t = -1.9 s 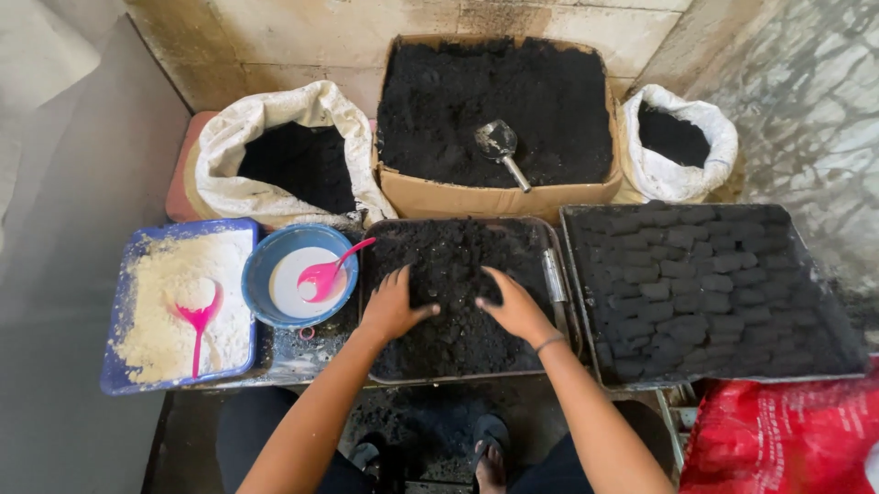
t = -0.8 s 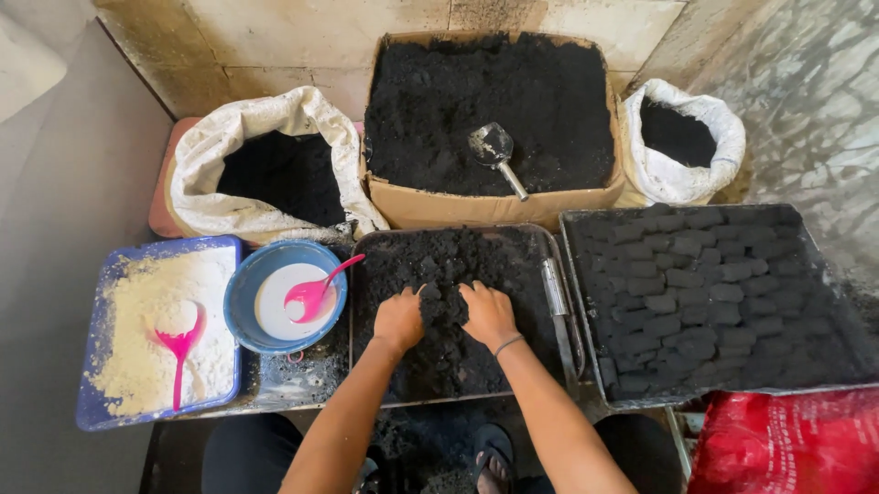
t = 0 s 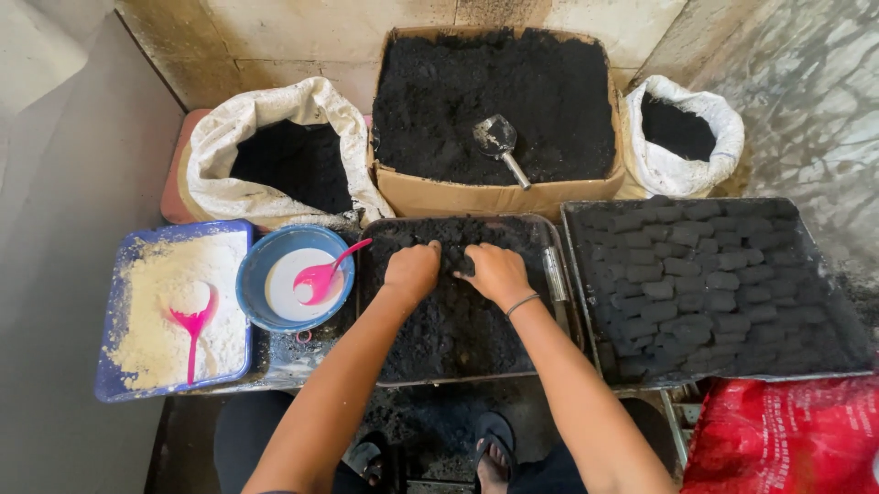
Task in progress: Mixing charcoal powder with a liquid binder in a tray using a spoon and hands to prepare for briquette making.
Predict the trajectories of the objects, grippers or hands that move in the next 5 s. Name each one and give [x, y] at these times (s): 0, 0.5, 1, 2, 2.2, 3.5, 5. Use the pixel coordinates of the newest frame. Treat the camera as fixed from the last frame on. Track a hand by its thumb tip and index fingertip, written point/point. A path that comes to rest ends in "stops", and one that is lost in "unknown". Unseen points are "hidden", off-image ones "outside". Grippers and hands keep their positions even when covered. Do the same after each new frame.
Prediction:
left hand: [426, 267]/[431, 253] [460, 328]/[438, 256] [447, 310]/[436, 251] [435, 271]/[442, 251] [435, 264]/[436, 249] [426, 266]/[428, 256] [434, 278]/[428, 275]
right hand: [463, 271]/[469, 258] [461, 316]/[459, 243] [448, 301]/[433, 240] [486, 270]/[473, 250] [490, 266]/[483, 248] [492, 276]/[484, 250] [489, 282]/[489, 267]

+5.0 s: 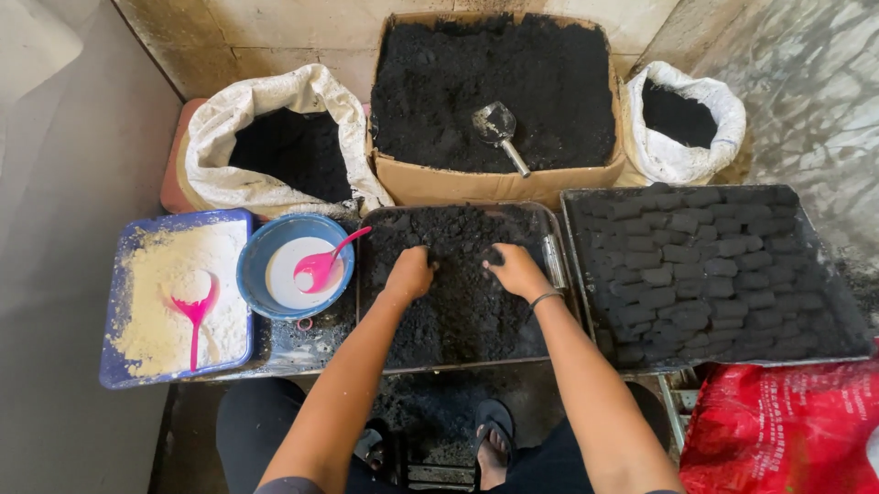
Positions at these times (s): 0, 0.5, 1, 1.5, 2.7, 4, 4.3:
left hand: [433, 264]/[427, 262] [435, 315]/[417, 275] [429, 303]/[415, 281] [433, 272]/[425, 242] [457, 265]/[452, 259] [409, 299]/[405, 287] [418, 289]/[402, 287]
right hand: [487, 268]/[487, 253] [486, 302]/[483, 280] [483, 281]/[486, 279] [445, 275]/[446, 249] [461, 274]/[457, 259] [485, 280]/[482, 267] [488, 260]/[482, 254]

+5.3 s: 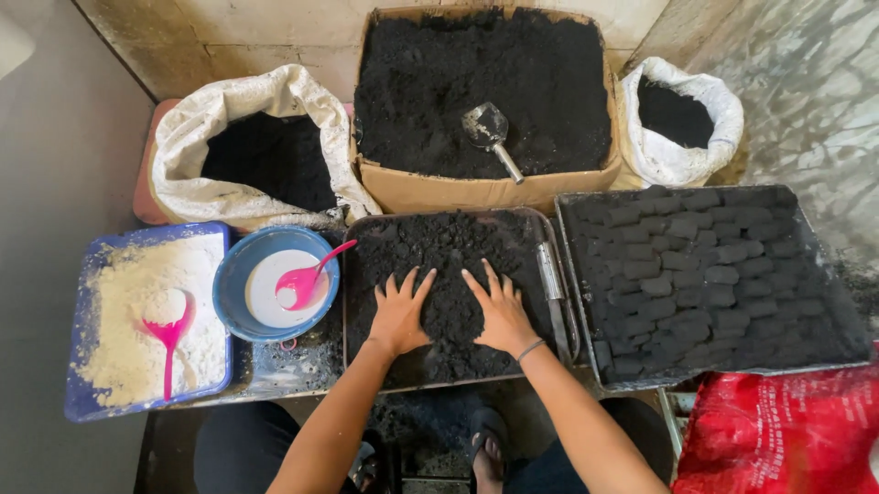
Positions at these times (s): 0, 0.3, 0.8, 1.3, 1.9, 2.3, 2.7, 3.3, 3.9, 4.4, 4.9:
left hand: [431, 343]/[432, 271] [426, 310]/[437, 264] [422, 292]/[433, 267] [418, 271]/[429, 253] [421, 276]/[426, 265] [431, 310]/[433, 264] [418, 310]/[415, 271] [443, 296]/[434, 272] [464, 273]/[460, 265] [457, 269]/[457, 265] [454, 269]/[455, 266]
right hand: [479, 341]/[465, 269] [480, 302]/[458, 258] [475, 296]/[467, 273] [473, 273]/[464, 259] [471, 277]/[466, 262] [459, 307]/[455, 264] [435, 319]/[431, 307] [463, 287]/[459, 264] [465, 281]/[464, 265] [473, 276]/[468, 261] [483, 267]/[480, 259]

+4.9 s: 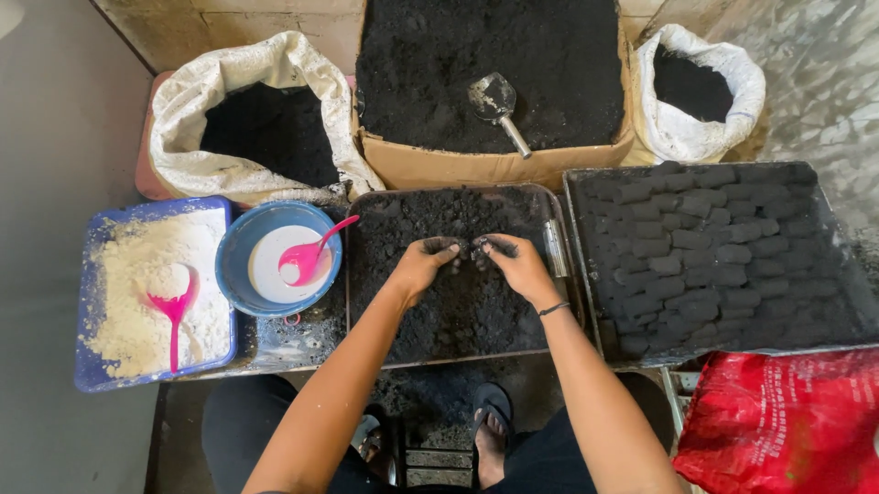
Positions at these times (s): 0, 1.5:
right hand: [485, 245]/[483, 237] [461, 269]/[459, 239]

